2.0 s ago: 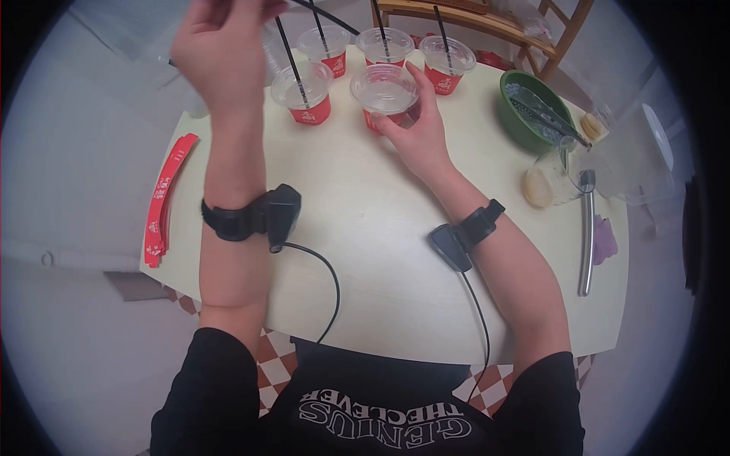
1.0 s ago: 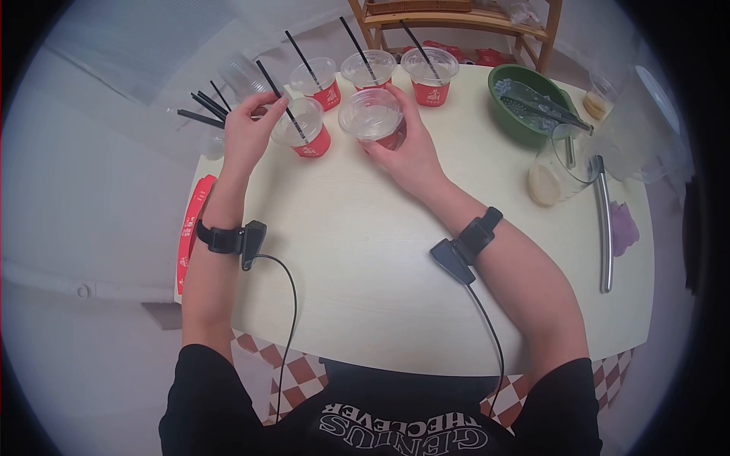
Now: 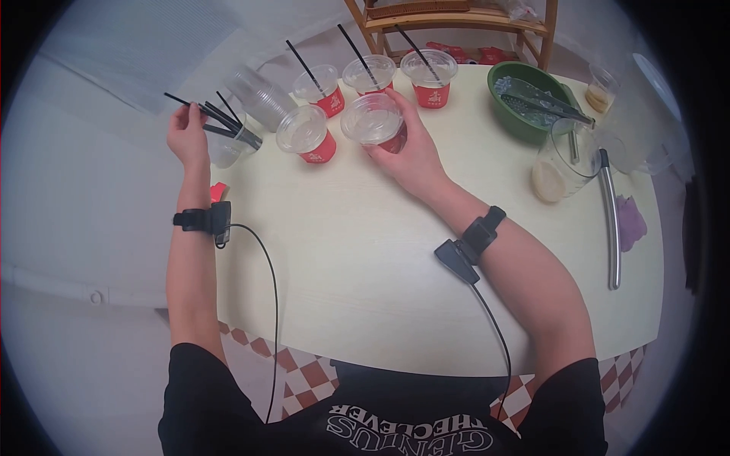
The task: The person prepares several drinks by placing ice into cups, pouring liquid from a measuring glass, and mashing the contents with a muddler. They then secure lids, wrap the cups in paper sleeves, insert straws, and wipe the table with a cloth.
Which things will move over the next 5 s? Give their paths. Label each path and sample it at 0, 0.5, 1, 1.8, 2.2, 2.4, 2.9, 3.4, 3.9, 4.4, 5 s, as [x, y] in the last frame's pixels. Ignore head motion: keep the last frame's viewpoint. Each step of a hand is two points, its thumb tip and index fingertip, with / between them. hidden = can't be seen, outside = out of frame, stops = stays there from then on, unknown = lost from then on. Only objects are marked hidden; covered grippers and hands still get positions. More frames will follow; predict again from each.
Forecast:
black straw: [305, 67] [305, 67] [291, 51] [237, 69] [196, 107] hidden hidden hidden hidden hidden hidden
black straw: [357, 55] [357, 55] [357, 55] [357, 55] [357, 55] [357, 55] [357, 55] [336, 26] [244, 38] [221, 119] hidden
left hand: [194, 104]/[191, 105] [283, 74]/[281, 72] [289, 36]/[284, 40] [204, 47]/[210, 46] [193, 96]/[188, 98] [213, 106]/[206, 103] [342, 49]/[335, 49] [332, 10]/[334, 13] [232, 26]/[241, 22] [219, 104]/[210, 99] [394, 45]/[385, 33]

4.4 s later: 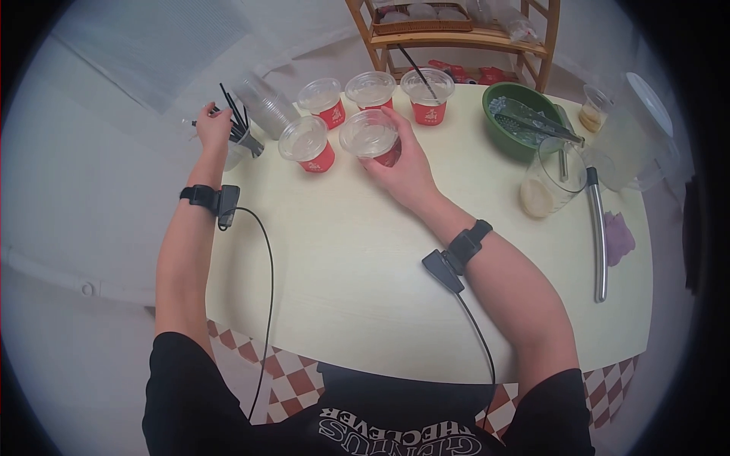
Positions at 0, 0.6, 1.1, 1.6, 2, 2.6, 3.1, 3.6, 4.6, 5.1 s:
black straw: [417, 72] [417, 72] [409, 54] [394, 43] [231, 64] hidden hidden hidden hidden hidden
clear plastic lid: [368, 133] [368, 133] [368, 133] [368, 133] [368, 133] [368, 133] [368, 133] [370, 142] [244, 138] [253, 180]
left hand: [226, 108]/[217, 103] [395, 63]/[388, 51] [412, 40]/[412, 42] [395, 31]/[396, 32] [213, 53]/[221, 44] [218, 113]/[210, 104] [336, 115]/[343, 100] [377, 165]/[375, 114] [250, 135]/[233, 113] [263, 183]/[241, 161]
right hand: [363, 160]/[382, 111] [360, 159]/[379, 112] [361, 160]/[381, 111] [362, 160]/[384, 110] [364, 162]/[382, 111] [363, 161]/[381, 112] [360, 160]/[386, 105] [359, 173]/[382, 120] [355, 172]/[376, 130] [355, 172]/[377, 118]

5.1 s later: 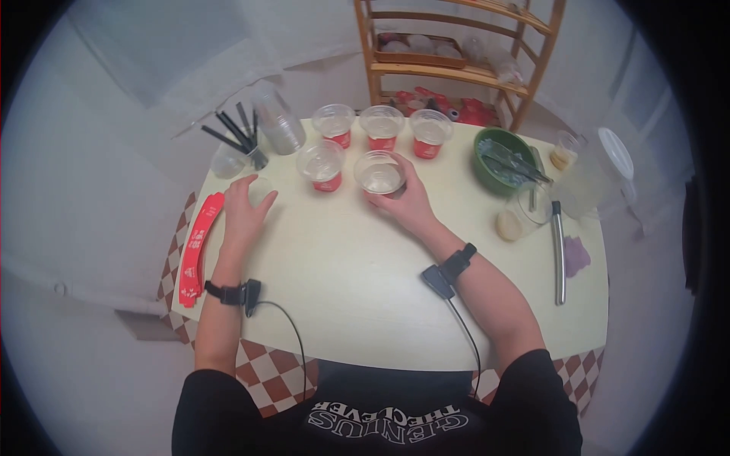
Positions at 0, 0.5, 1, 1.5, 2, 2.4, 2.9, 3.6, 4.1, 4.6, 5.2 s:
clear plastic cup: [380, 176] [378, 188] [386, 196] [399, 211] [404, 217] [404, 222] [403, 222] [403, 219] stops
red paper cup sleeve: [389, 194] [381, 207] [378, 215] [380, 219] [381, 223] stops
metal tongs: [517, 164] [517, 164] [517, 164] [511, 157] [432, 211] [405, 228] [402, 223] [419, 218] [423, 211] [425, 205] [426, 205]
left hand: [274, 197]/[253, 173] [386, 222]/[359, 180] [399, 217]/[377, 182] [405, 230]/[390, 188] [407, 241]/[401, 192] [409, 249]/[409, 197] [409, 247]/[410, 199] [409, 245]/[406, 194] stops
right hand: [368, 197]/[389, 151] [397, 175]/[403, 150] [503, 152]/[500, 133] [523, 171]/[515, 149] [463, 220]/[446, 196] [441, 230]/[436, 218] [438, 239]/[435, 228] [457, 230]/[444, 210] [459, 221]/[437, 197] [463, 214]/[435, 193] [464, 216]/[436, 196]

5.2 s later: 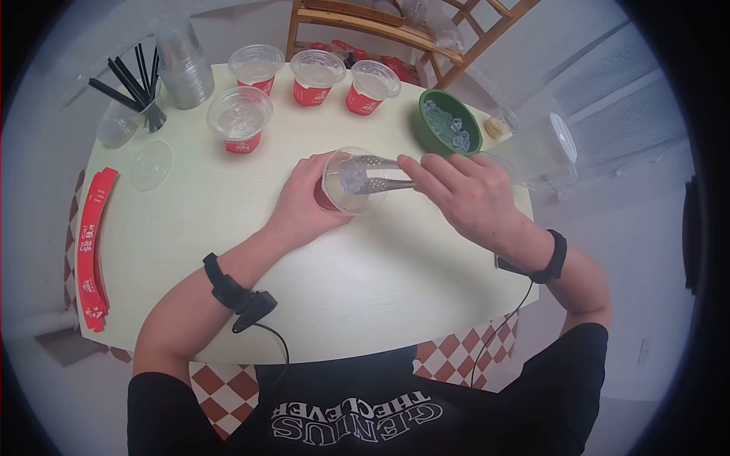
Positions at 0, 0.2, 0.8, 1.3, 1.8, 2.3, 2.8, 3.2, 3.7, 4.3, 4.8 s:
clear plastic cup: [349, 181] [348, 180] [347, 180] [344, 182] [331, 182] [333, 161] [427, 136] [433, 134] [447, 141] [479, 146] [478, 153]
red paper cup sleeve: [323, 196] [322, 194] [321, 195] hidden hidden hidden hidden hidden hidden [525, 160] [525, 166]
metal tongs: [388, 174] [390, 183] [466, 124] [466, 130] stops
left hand: [349, 213]/[344, 156] [350, 213]/[345, 154] [351, 210]/[342, 155] [352, 211]/[343, 156] [354, 211]/[342, 154] [381, 201]/[366, 144] [458, 185]/[476, 133] [455, 175]/[489, 136] [464, 170]/[511, 152] [495, 162]/[540, 176] [497, 171]/[535, 187]
right hand: [433, 190]/[405, 165] [435, 190]/[412, 167] [478, 138]/[479, 121] [483, 150]/[481, 126] [495, 178]/[515, 163] [460, 201]/[491, 169] [455, 215]/[486, 175] [457, 211]/[487, 173] [459, 211]/[491, 173] [467, 213]/[499, 178] [470, 216]/[502, 182]

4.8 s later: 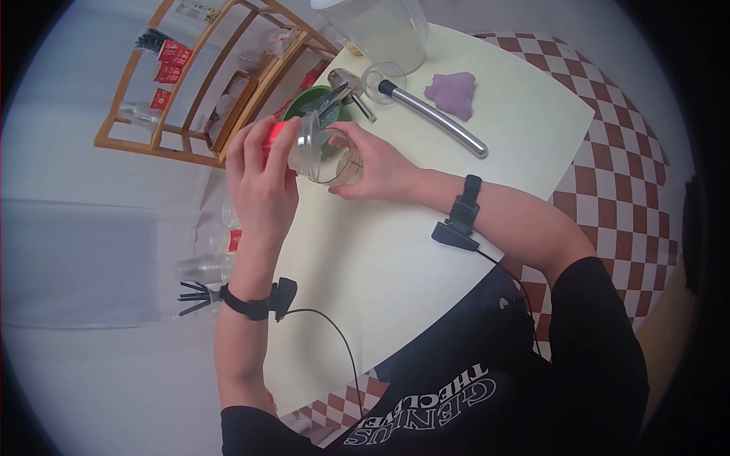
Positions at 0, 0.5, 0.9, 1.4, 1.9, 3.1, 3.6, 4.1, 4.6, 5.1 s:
clear plastic cup: [297, 146] [299, 148] [290, 200] [323, 238] [304, 255] [234, 299] stops
red paper cup sleeve: [275, 139] [288, 186] [296, 213] [315, 264] [319, 260] [297, 246] [304, 245] [319, 246] [320, 245] [292, 230]
clear measuring glass: [333, 157] [336, 156] [342, 143] [350, 142] stops
left hand: [281, 168]/[302, 125] [284, 173]/[285, 126] [306, 212]/[275, 191] [325, 256]/[293, 229] [333, 272]/[310, 231] [305, 247]/[284, 229] [315, 261]/[293, 236] [338, 262]/[312, 233] [337, 258]/[309, 236] [263, 247]/[264, 235]
right hand: [335, 193]/[331, 130] [335, 190]/[331, 127] [334, 179]/[341, 118] [325, 261]/[283, 213] [309, 276]/[266, 232] [221, 294]/[206, 288] [311, 232]/[315, 229] [309, 228]/[315, 229] [308, 231]/[317, 237] [311, 221]/[309, 207]

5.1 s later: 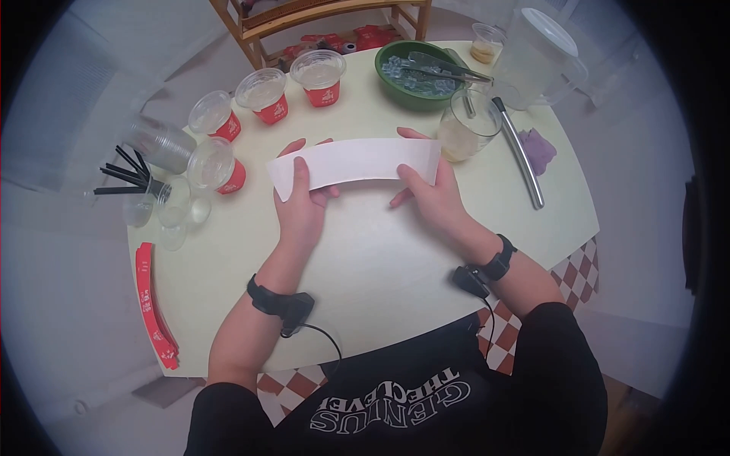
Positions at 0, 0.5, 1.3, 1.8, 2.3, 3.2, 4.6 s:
red paper cup sleeve: [355, 161] [382, 143] [346, 174] [347, 205] [236, 261] [188, 301] [191, 314]
left hand: [299, 157]/[302, 142] [273, 158]/[299, 144] [238, 211]/[257, 199] [344, 244]/[328, 184] [249, 278]/[225, 262] [199, 292]/[179, 271] [241, 165]/[197, 167]
right hand: [395, 168]/[391, 150] [447, 130]/[418, 124] [418, 145]/[392, 150] [391, 174]/[373, 182] [368, 198]/[351, 196] [364, 208]/[349, 203] [363, 216]/[348, 210]

